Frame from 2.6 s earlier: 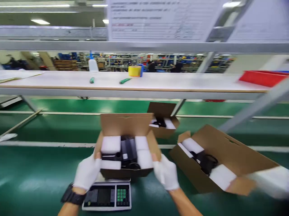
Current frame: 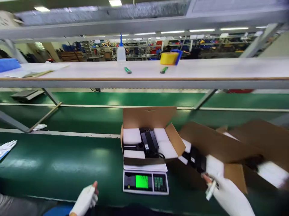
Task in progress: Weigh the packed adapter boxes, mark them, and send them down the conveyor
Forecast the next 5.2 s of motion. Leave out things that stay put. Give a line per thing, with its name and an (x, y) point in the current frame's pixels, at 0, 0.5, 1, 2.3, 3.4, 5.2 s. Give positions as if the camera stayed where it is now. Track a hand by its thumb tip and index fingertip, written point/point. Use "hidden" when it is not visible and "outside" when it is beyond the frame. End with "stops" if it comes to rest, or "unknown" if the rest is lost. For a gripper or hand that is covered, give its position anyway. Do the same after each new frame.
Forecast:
cardboard adapter box: (147, 143) (145, 138) (145, 145) (146, 147) (157, 128) (60, 159)
white marker pen: (211, 188) (241, 178) (229, 167) (161, 136) hidden hidden
left hand: (101, 178)/(97, 192) (136, 116)/(134, 107) (152, 167)/(150, 158) (149, 167)/(151, 158) (156, 122)/(153, 114) unknown
right hand: (206, 177)/(207, 179) (214, 161)/(205, 163) (190, 156)/(188, 160) (151, 135)/(149, 141) unknown

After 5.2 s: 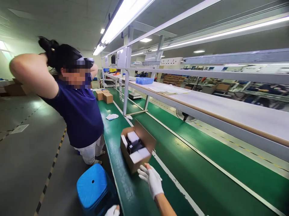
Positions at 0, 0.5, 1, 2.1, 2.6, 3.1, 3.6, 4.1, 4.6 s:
cardboard adapter box: (137, 147) (136, 131) stops
right hand: (147, 164)/(145, 165) outside unknown

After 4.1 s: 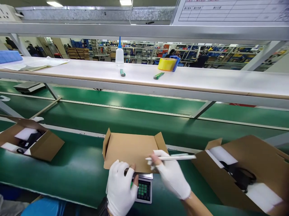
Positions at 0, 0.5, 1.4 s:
white marker pen: (172, 158) (147, 144) (148, 145)
right hand: (153, 153)/(151, 158) (136, 144)/(136, 151) (137, 145)/(136, 150)

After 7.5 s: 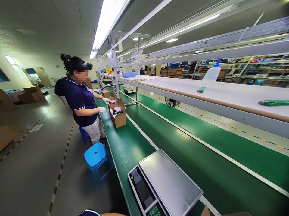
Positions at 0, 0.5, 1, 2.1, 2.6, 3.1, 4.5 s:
cardboard adapter box: hidden hidden (196, 181) (175, 165) (176, 164) (176, 171) (177, 173)
white marker pen: hidden hidden hidden hidden outside (194, 182) (199, 167)

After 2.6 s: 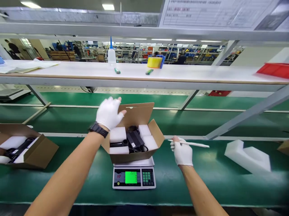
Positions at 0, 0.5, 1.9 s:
white marker pen: (190, 143) (157, 143) (145, 129)
left hand: (124, 111)/(119, 100) (134, 163)/(132, 151) (133, 160)/(132, 151)
right hand: (174, 136)/(172, 140) (141, 142)/(141, 143) (136, 131)/(137, 137)

